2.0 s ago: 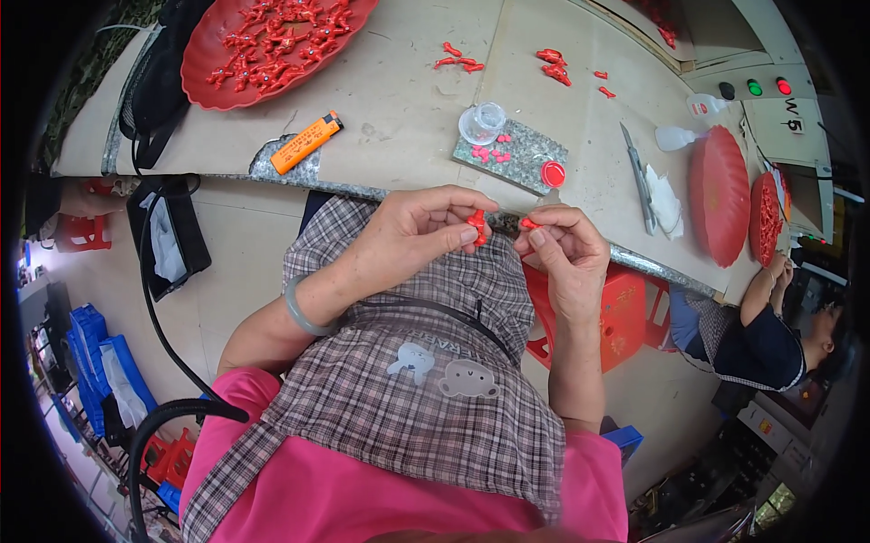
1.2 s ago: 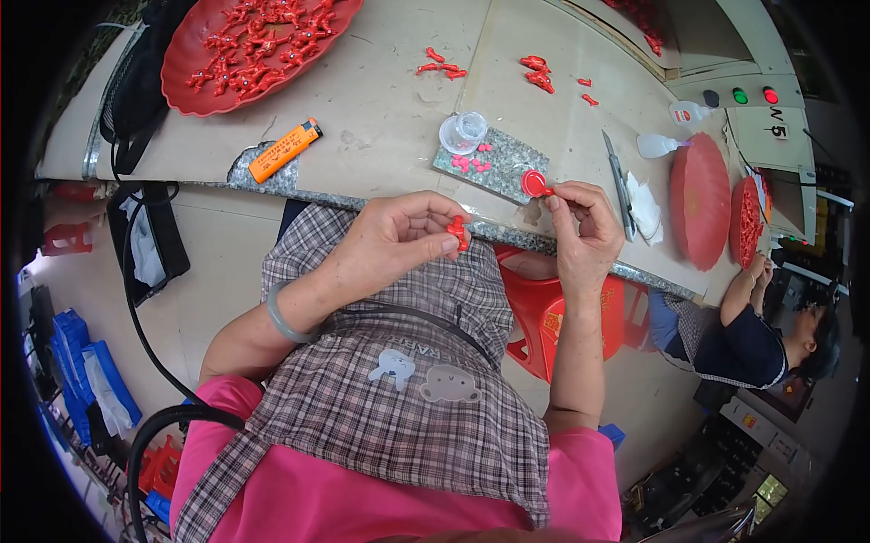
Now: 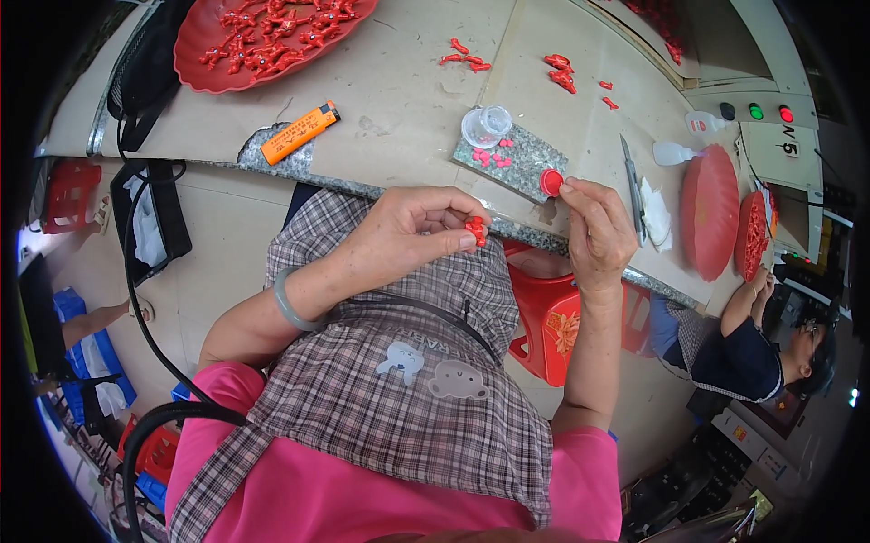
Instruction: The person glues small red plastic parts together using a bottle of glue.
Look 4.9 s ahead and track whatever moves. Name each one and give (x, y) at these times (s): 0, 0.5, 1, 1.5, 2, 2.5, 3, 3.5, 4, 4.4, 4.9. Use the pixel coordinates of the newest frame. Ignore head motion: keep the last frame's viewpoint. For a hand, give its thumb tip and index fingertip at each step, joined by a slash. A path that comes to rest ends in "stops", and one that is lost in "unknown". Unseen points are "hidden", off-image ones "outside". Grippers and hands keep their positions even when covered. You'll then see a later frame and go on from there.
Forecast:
red plastic toy figure body: (477, 229) (478, 229) (477, 230) (476, 230) (479, 225) (479, 226) (481, 224) (482, 231) (481, 238) (477, 250) (475, 254)
small red plastic toy limb: hidden hidden hidden (567, 190) (573, 194) (563, 197) (532, 230) (498, 239) (494, 246) (485, 260) (484, 264)
left hand: (471, 242)/(484, 220) (472, 239)/(488, 215) (473, 240)/(489, 215) (472, 242)/(488, 217) (469, 230)/(488, 211) (469, 232)/(489, 214) (468, 231)/(485, 215) (470, 236)/(485, 217) (472, 246)/(484, 227) (468, 260)/(480, 243) (464, 262)/(474, 240)
right hand: (576, 198)/(570, 188) (581, 196)/(572, 184) (580, 197)/(574, 184) (582, 195)/(582, 184) (578, 200)/(579, 192) (570, 204)/(571, 199) (539, 236)/(537, 220) (504, 247)/(503, 236) (499, 256)/(499, 244) (488, 266)/(495, 254) (486, 266)/(495, 257)

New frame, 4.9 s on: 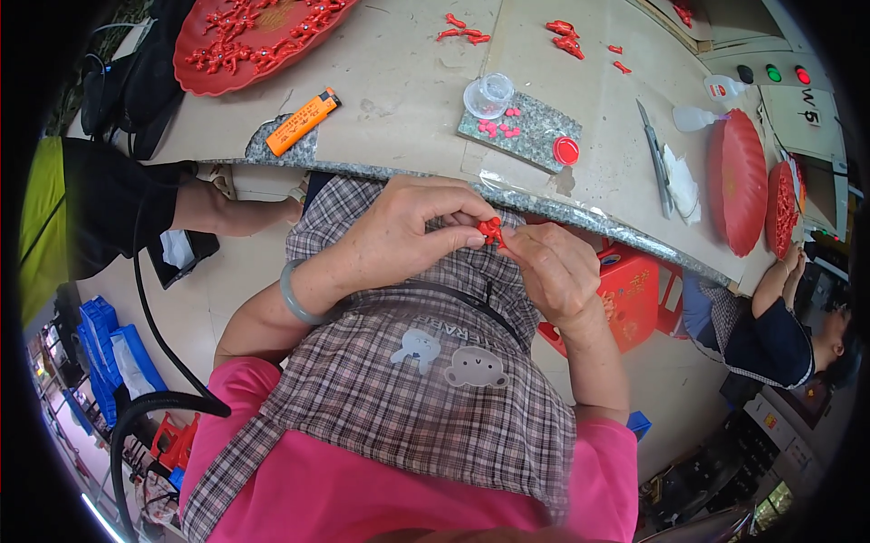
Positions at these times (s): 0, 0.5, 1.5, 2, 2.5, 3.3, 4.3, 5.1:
red plastic toy figure body: (489, 231) (485, 239) (482, 246) (481, 246) (481, 247) (483, 245) (472, 241) (471, 243)
small red plastic toy limb: (500, 240) (496, 248) (491, 255) (491, 257) (491, 258) (497, 254) (482, 246) (478, 246)
right hand: (503, 243)/(510, 233) (495, 250)/(503, 242) (491, 257)/(498, 251) (492, 257)/(496, 250) (492, 257)/(497, 251) (485, 255)/(500, 240) (473, 248)/(490, 237) (471, 248)/(485, 236)

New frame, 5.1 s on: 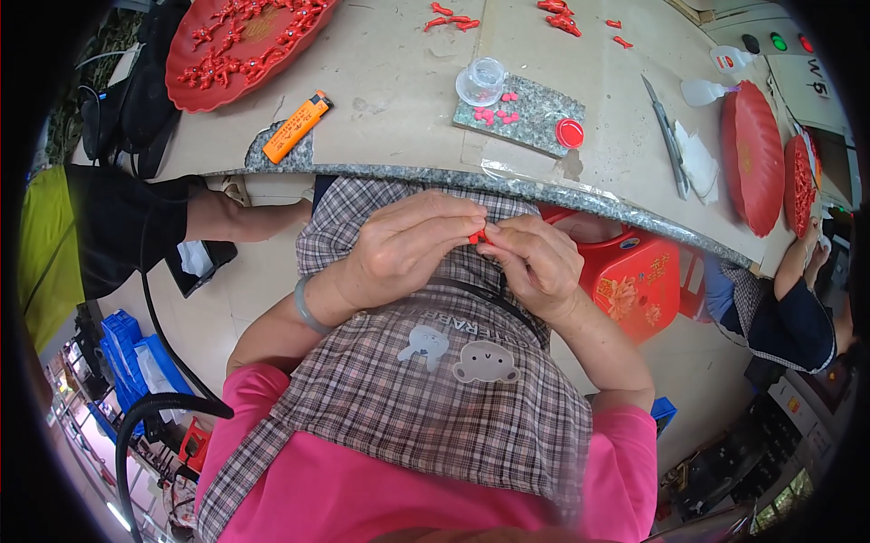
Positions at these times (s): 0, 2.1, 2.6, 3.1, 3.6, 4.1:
red plastic toy figure body: (477, 236) (474, 225) (475, 226) (465, 221) (449, 207) (436, 190)
small red plastic toy limb: (485, 239) (490, 233) (491, 224) (479, 213) hidden hidden
small red plastic toy limb: (468, 26) (468, 26) (468, 26) (468, 26) (459, 18) (543, 115)
left hand: (467, 237)/(475, 220) (465, 241)/(470, 217) (475, 248)/(478, 215) (470, 246)/(487, 211) (465, 228)/(468, 195) (462, 212)/(460, 196)
right hand: (479, 241)/(491, 228) (481, 243)/(492, 224) (485, 231)/(495, 208) (559, 65)/(554, 40) (466, 26)/(487, 18) (565, 99)/(561, 115)

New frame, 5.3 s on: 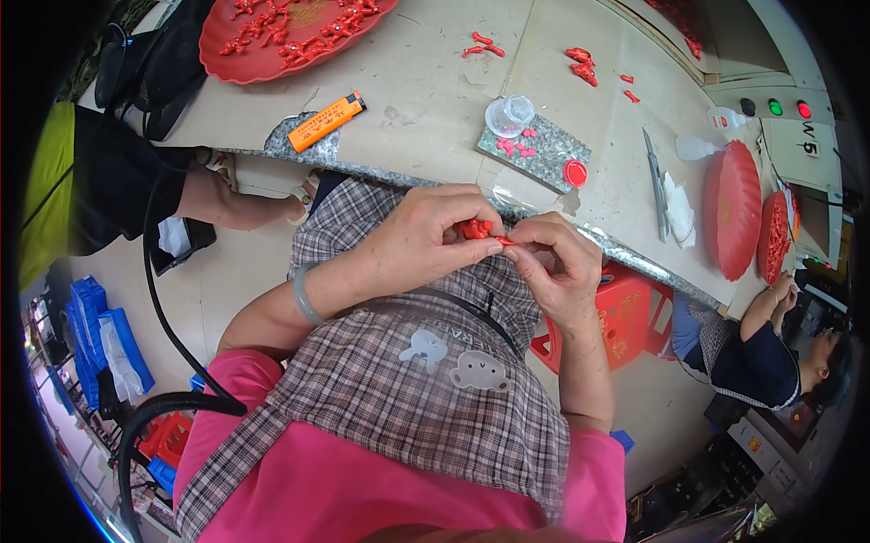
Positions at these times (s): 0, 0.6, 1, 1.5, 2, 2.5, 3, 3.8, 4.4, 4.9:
red plastic toy figure body: (474, 229) (483, 218) (490, 234) (492, 240) (491, 242) (490, 243) (489, 247) (494, 243) (510, 221) (506, 228)
small red plastic toy limb: hidden hidden (478, 223) (481, 232) (480, 233) (479, 234) (479, 238) (480, 232) (491, 211) (492, 215)
small red plastic toy limb: (504, 240) (542, 221) (587, 185) (583, 182) hidden hidden hidden (606, 181) (575, 214) (530, 233)
right hand: (503, 254)/(511, 237) (541, 229)/(549, 217) (593, 191)/(596, 183) (595, 187)/(596, 179) (595, 185)/(592, 175) (598, 188)/(592, 176) (604, 188)/(596, 174) (610, 188)/(612, 179) (584, 213)/(584, 211) (542, 231)/(538, 230)

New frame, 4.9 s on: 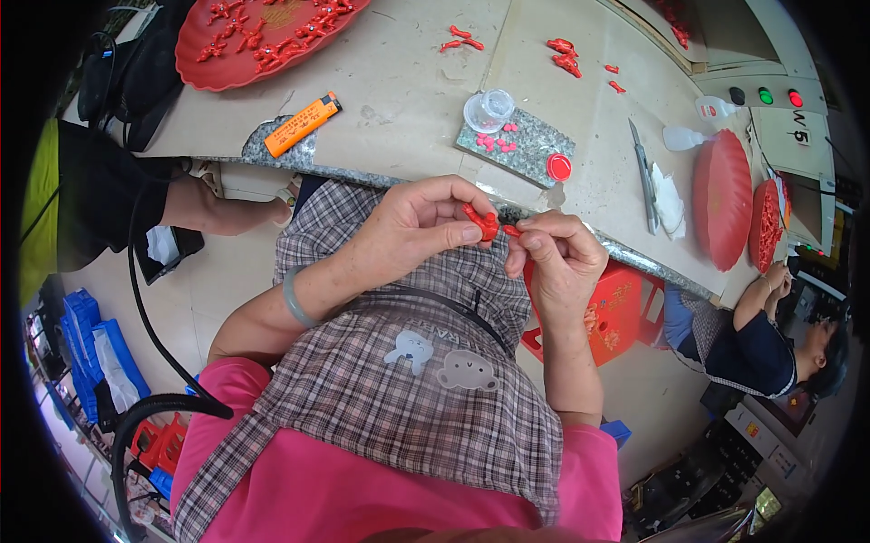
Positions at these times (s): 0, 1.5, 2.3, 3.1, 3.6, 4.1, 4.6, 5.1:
red plastic toy figure body: (488, 227) (480, 235) (478, 251) (473, 266) stops
small red plastic toy limb: (473, 213) (464, 223) (465, 243) hidden hidden hidden hidden hidden
small red plastic toy limb: (513, 231) (499, 243) (492, 259) (485, 272) (483, 269) stops
left hand: (477, 230)/(490, 209) (473, 241)/(483, 225) (467, 256)/(476, 238) (459, 267)/(468, 253) stops
right hand: (525, 229)/(522, 227) (504, 249)/(501, 230) (491, 262)/(501, 254) (476, 270)/(491, 264) (477, 263)/(489, 258) (474, 267)/(486, 260) stops

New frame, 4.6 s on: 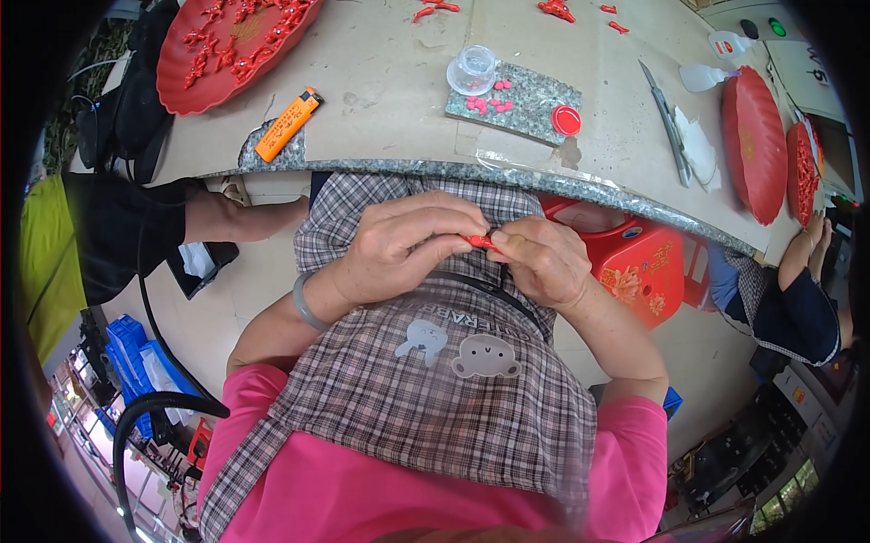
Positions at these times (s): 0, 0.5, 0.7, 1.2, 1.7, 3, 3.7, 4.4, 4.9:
red plastic toy figure body: (478, 242) (479, 241) (478, 239) (478, 235) (470, 216) (474, 247) (473, 245) (478, 229) (464, 220)
small red plastic toy limb: hidden hidden hidden hidden (452, 203) hidden hidden hidden (451, 237)
small red plastic toy limb: (492, 247) (493, 246) (492, 243) (491, 239) (489, 215) (487, 254) (488, 253) (493, 231) (482, 220)
left hand: (468, 241)/(477, 229) (467, 241)/(476, 228) (468, 239)/(477, 226) (468, 237)/(476, 221) (462, 215)/(474, 199) unknown
right hand: (485, 246)/(496, 234) (485, 247)/(496, 233) (484, 245)/(496, 230) (484, 242)/(498, 231) (495, 220)/(496, 216) (476, 248)/(489, 242) (477, 246)/(490, 241) (470, 244)/(486, 220) (493, 220)/(487, 206)

